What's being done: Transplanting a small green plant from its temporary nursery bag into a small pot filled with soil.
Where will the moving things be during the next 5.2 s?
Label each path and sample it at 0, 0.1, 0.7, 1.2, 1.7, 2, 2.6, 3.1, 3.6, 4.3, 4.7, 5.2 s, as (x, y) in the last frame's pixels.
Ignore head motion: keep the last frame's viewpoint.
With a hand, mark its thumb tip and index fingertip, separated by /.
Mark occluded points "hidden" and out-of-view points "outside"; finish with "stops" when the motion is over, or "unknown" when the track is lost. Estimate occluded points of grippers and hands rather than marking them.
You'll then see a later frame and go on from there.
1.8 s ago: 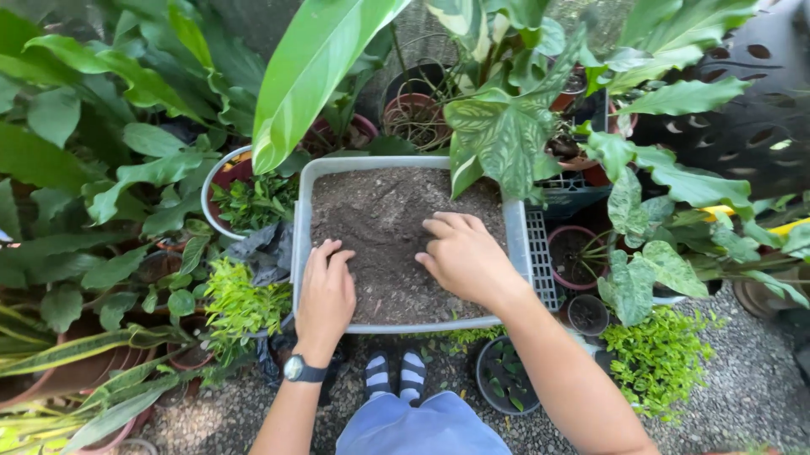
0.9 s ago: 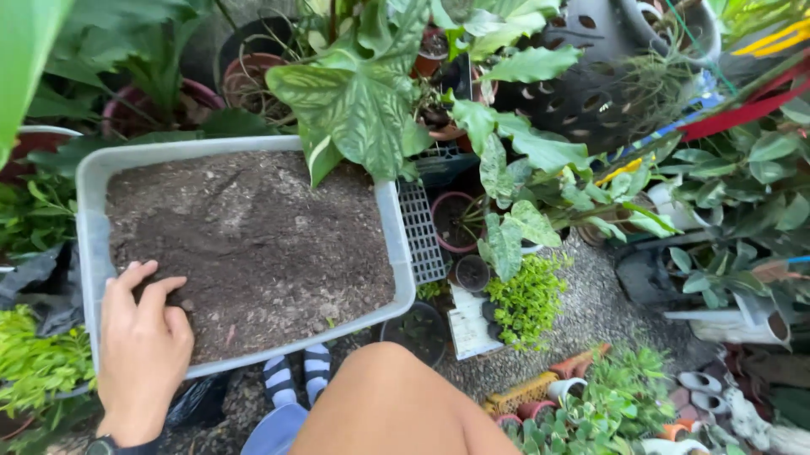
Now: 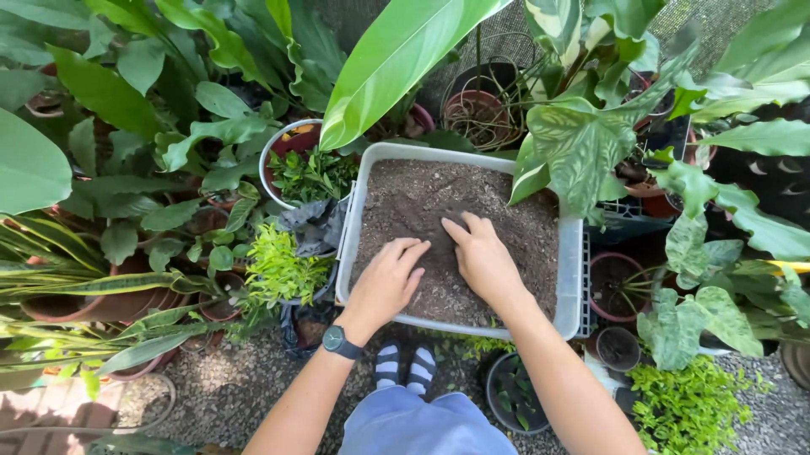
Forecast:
black plastic nursery bag: (313, 225) (313, 225) (330, 218) (311, 215) (341, 188) (447, 217) (482, 252) (481, 252) (501, 240) (492, 254) (491, 257) (493, 263)
left hand: (418, 270)/(422, 244) (416, 273)/(427, 250) (328, 219)/(311, 209) (365, 205)/(364, 197) (310, 173)/(310, 166) (413, 199)/(410, 203) (466, 239)/(446, 232) (464, 240)/(457, 235) (494, 274)/(487, 259) (458, 247)/(462, 224) (452, 250)/(458, 225) (459, 253)/(466, 233)
right hand: (460, 248)/(448, 219) (461, 233)/(447, 208) (452, 244)/(448, 230) (444, 252)/(443, 238) (460, 244)/(458, 228) (465, 249)/(482, 209) (506, 241)/(506, 233) (515, 253)/(514, 244) (517, 234)/(498, 234) (488, 266)/(481, 259) (491, 278)/(485, 259) (480, 282)/(475, 259)

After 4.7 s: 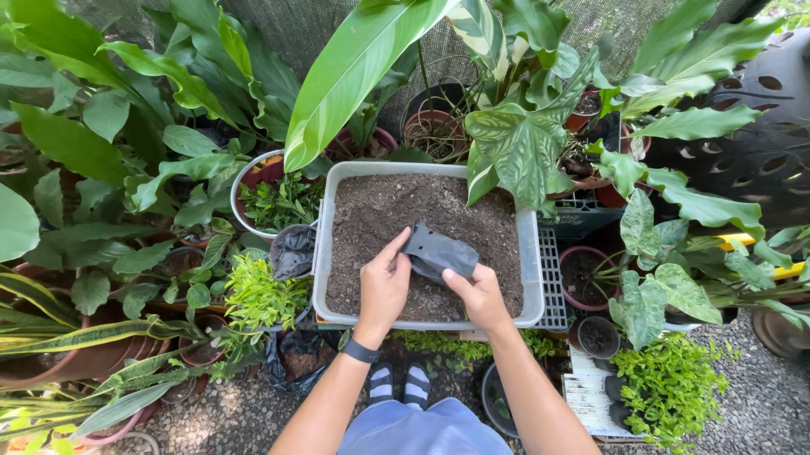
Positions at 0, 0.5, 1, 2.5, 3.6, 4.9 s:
black plastic nursery bag: (440, 254) (443, 259) (433, 266) (431, 247) (433, 252) (422, 259)
left hand: (405, 256)/(407, 231) (412, 257)/(416, 237) (402, 248)/(407, 242) (410, 276)/(409, 228) (430, 260)/(409, 274) (408, 249)/(395, 258)
right hand: (447, 275)/(440, 259) (437, 280)/(429, 260) (432, 316)/(435, 287) (444, 255)/(435, 232) (457, 214)/(441, 209) (424, 245)/(413, 226)

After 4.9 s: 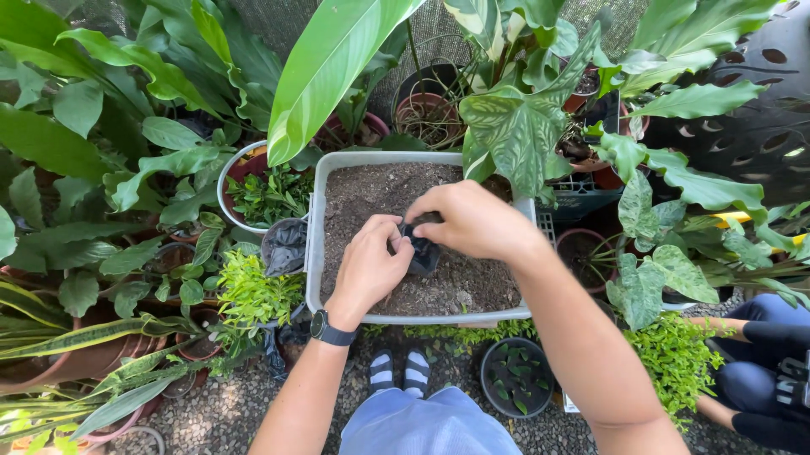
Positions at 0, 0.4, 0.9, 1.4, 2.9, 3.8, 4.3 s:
black plastic nursery bag: (420, 250) (410, 244) (419, 247) (431, 242) (442, 224) stops
left hand: (405, 240)/(392, 249) (392, 237)/(389, 232) (400, 241)/(390, 249) (399, 239)/(395, 252) (434, 231)/(435, 220) (408, 235)/(407, 213) (420, 259)/(438, 235)
right hand: (422, 236)/(410, 217) (410, 247)/(400, 224) (446, 239)/(440, 239) (465, 217)/(449, 209) (448, 229)/(451, 211) (459, 275)/(460, 237) (483, 274)/(470, 256)

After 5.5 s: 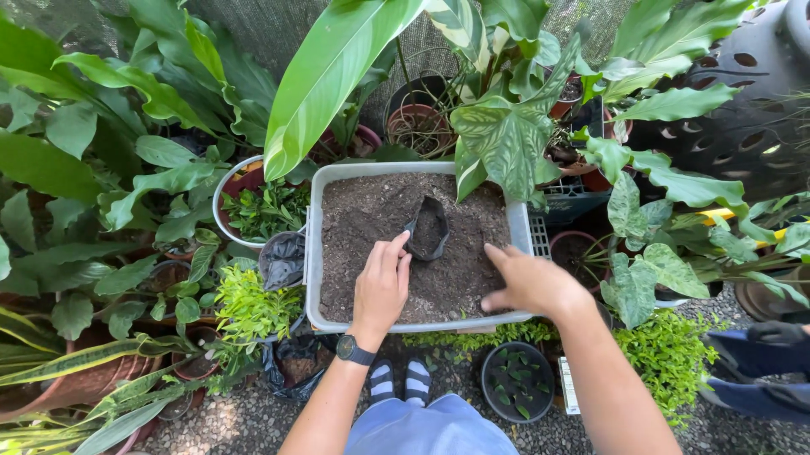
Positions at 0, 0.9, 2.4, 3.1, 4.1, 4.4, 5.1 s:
left hand: (408, 258)/(406, 232) (399, 244)/(393, 228) (402, 219)/(406, 205) (414, 223)/(412, 210) (415, 262)/(420, 241) (413, 263)/(420, 245) (422, 266)/(426, 252)
right hand: (487, 306)/(492, 244) (431, 279)/(443, 236) (449, 224)/(437, 204) (446, 226)/(432, 214) (456, 303)/(461, 256) (470, 291)/(461, 267) (423, 235)/(418, 219)

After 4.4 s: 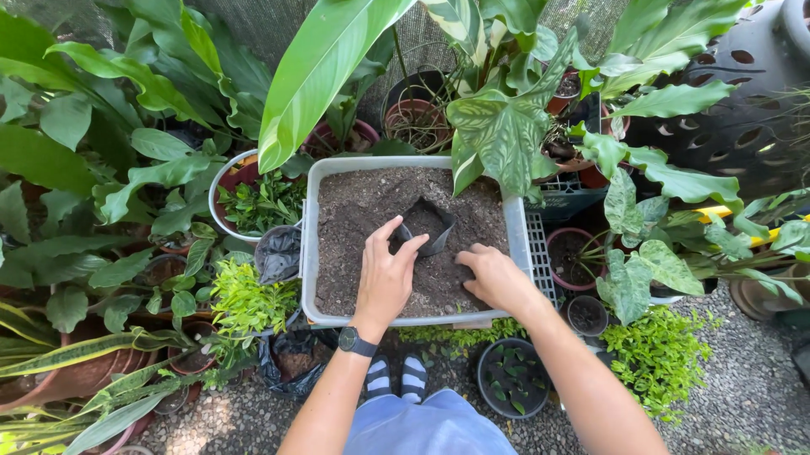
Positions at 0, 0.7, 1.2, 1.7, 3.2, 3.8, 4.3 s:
left hand: (413, 257)/(420, 238) (421, 259)/(426, 245) (403, 240)/(410, 229) (416, 226)/(416, 211) (405, 270)/(407, 228) (403, 266)/(399, 225) (403, 264)/(397, 224)
right hand: (469, 286)/(460, 262) (423, 229)/(418, 213) (440, 228)/(440, 221) (456, 226)/(440, 203) (465, 300)/(451, 281) (424, 228)/(414, 218) (431, 243)/(417, 229)

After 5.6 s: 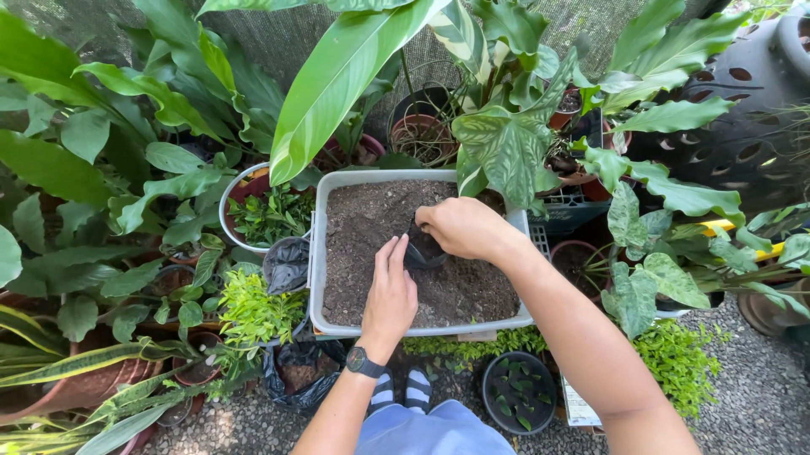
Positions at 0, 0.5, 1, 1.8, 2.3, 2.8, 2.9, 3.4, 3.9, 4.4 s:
left hand: (407, 273)/(402, 235) (407, 273)/(401, 234) (406, 271)/(400, 234) (409, 230)/(415, 209) (399, 276)/(406, 242) (383, 280)/(390, 250) (385, 280)/(391, 253) (404, 268)/(416, 232) (410, 242)/(407, 241) (410, 225)/(416, 212)
right hand: (429, 232)/(428, 226) (421, 240)/(418, 232) (426, 235)/(421, 226) (453, 226)/(446, 212) (494, 313)/(497, 259) (463, 305)/(459, 270) (446, 315)/(436, 296) (466, 299)/(457, 286) (473, 296)/(458, 277) (431, 233)/(421, 217)

